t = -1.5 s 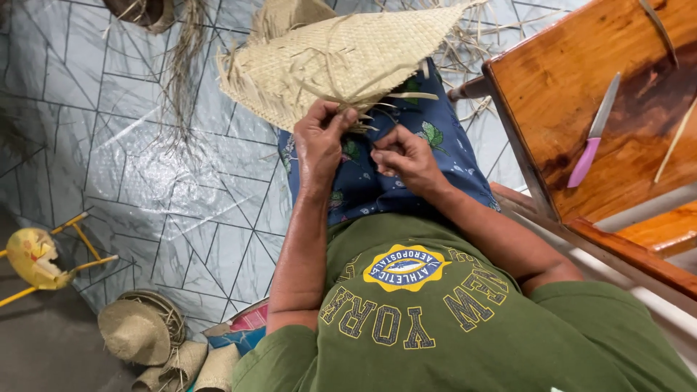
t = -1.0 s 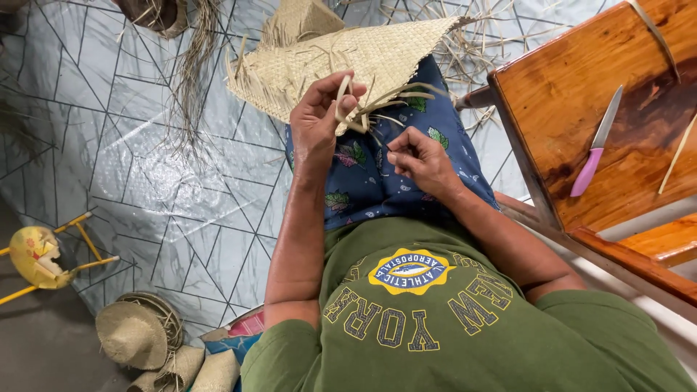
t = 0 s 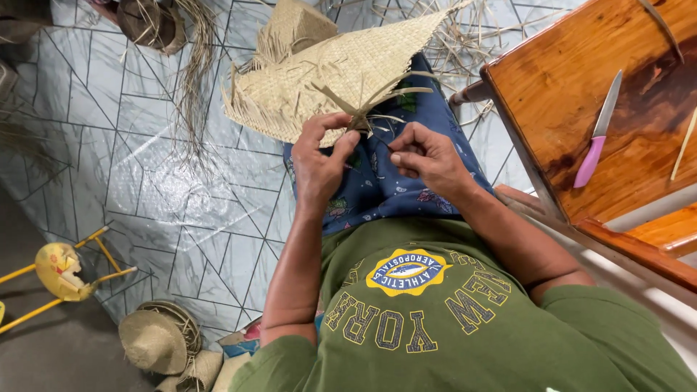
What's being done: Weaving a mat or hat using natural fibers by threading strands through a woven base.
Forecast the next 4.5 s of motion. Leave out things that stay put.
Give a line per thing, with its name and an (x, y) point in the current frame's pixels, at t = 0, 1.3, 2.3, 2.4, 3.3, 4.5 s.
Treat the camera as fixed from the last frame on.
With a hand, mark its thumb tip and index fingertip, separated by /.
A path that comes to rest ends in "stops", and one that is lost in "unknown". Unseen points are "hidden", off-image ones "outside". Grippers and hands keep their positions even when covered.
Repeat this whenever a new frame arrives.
left hand: (356, 135)/(348, 118) (359, 127)/(357, 122) (352, 119)/(346, 104) (358, 119)/(351, 106) (347, 114)/(344, 94) (345, 113)/(343, 119)
right hand: (395, 158)/(394, 147) (367, 136)/(376, 144) (361, 129)/(369, 139) (366, 127)/(373, 136) (379, 129)/(381, 132) (370, 134)/(377, 136)

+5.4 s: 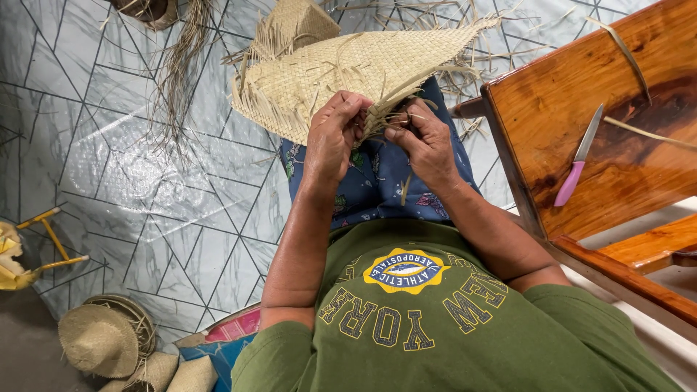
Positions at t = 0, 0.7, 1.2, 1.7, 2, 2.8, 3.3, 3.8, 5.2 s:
woven straw mat: (343, 74) (333, 72) (323, 81) (327, 74) (329, 73) (371, 105) (372, 105) (368, 106) (360, 88)
left hand: (356, 98)/(369, 105) (366, 106)/(363, 91) (378, 100)/(386, 86) (383, 114)/(387, 99) (371, 159)/(365, 148) (344, 163)/(340, 158) (340, 160)/(342, 153) (338, 156)/(341, 155) (319, 150)/(325, 163)
right hand: (386, 130)/(391, 135) (395, 130)/(402, 129) (410, 117)/(426, 95) (418, 106)/(426, 99) (412, 125)/(420, 111) (372, 172)/(362, 165) (375, 166)/(368, 160) stops

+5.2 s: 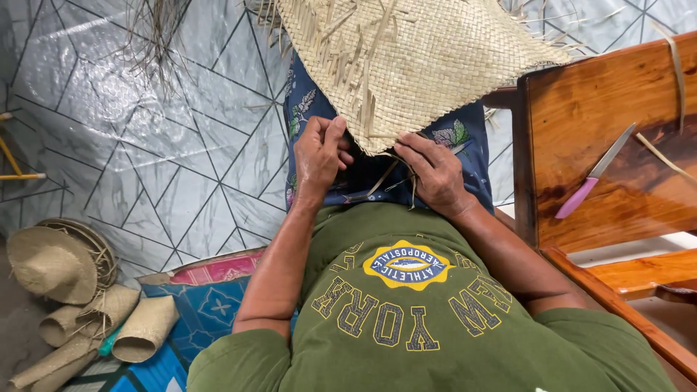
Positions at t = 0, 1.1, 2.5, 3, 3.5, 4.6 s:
woven straw mat: (403, 60) (397, 57) (388, 72) (403, 68) (392, 67) (391, 61)
left hand: (339, 119)/(341, 134) (365, 131)/(349, 124) (425, 143)/(427, 120) (427, 140)/(427, 118) (433, 144)/(423, 131) (424, 136)/(417, 133)
right hand: (404, 155)/(394, 144) (414, 151)/(400, 146) (503, 114)/(512, 112) (452, 135)/(469, 130) (445, 132)/(459, 133) (437, 133)/(447, 135)

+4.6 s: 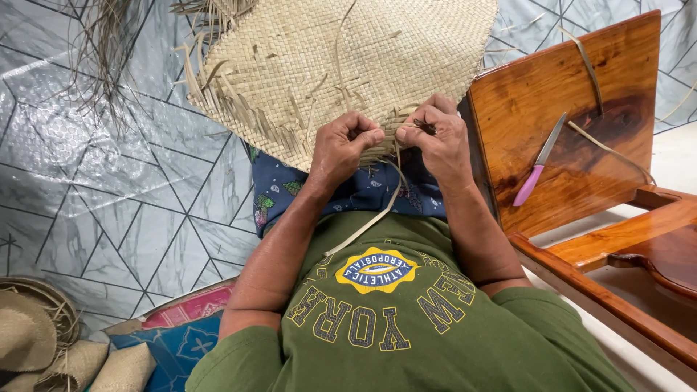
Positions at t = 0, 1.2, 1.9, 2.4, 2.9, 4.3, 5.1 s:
woven straw mat: (343, 68) (336, 63) (336, 72) (338, 72) (352, 72) (367, 104) (351, 105)
left hand: (383, 135)/(377, 133) (385, 133)/(380, 126) (280, 114)/(265, 107) (191, 122)/(212, 117) (243, 118)/(236, 112) (130, 170)/(144, 178) (229, 130)/(237, 147)
right hand: (395, 131)/(405, 132) (391, 124)/(409, 126) (420, 144)/(429, 146) (443, 136)/(450, 138) (446, 125)/(486, 102) (539, 64)/(577, 70) (481, 96)/(498, 105)

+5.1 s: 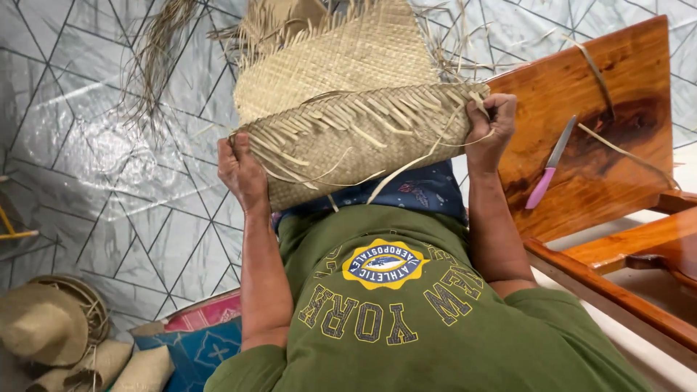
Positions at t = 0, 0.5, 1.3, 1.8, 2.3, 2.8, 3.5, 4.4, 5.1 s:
woven straw mat: (348, 109) (343, 105) (343, 99) (344, 98) (343, 98) (341, 97) stops
left hand: (242, 131)/(248, 147) (243, 167)/(242, 153) (250, 153)/(249, 139) (254, 153)/(253, 136) (255, 151)/(253, 136) (256, 153)/(253, 137) (262, 156)/(248, 140) (278, 169)/(272, 172) (273, 167)/(264, 164)
right hand: (469, 100)/(484, 107) (498, 92)/(510, 70) (497, 84)/(510, 72) (494, 83)/(507, 72) (491, 86)/(502, 75) (491, 87)/(501, 76) (489, 88)/(500, 77) (487, 95)/(497, 82) (490, 90)/(500, 78)

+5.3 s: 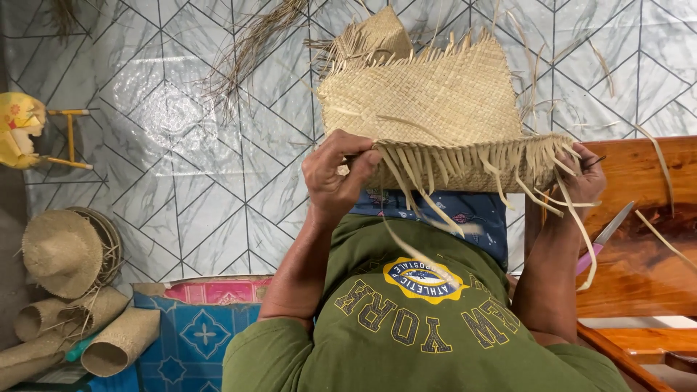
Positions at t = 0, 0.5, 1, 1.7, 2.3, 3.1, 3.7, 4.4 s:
woven straw mat: (427, 118) (463, 116) (499, 114) (478, 110) (467, 110) (460, 108) (446, 108) (450, 109)
left hand: (379, 156)/(371, 147) (284, 133)/(218, 111) (520, 164)/(529, 137) (494, 171)/(500, 147) (496, 163)/(502, 144) (500, 159)/(503, 144) (503, 168)/(508, 158) (504, 165)/(511, 156)
right hand: (562, 155)/(575, 147) (567, 157)/(577, 164) (523, 163)/(539, 153) (545, 177)/(557, 143) (532, 154)/(540, 161) (528, 164)/(533, 160) (510, 159)/(511, 165) (532, 161)/(534, 164)

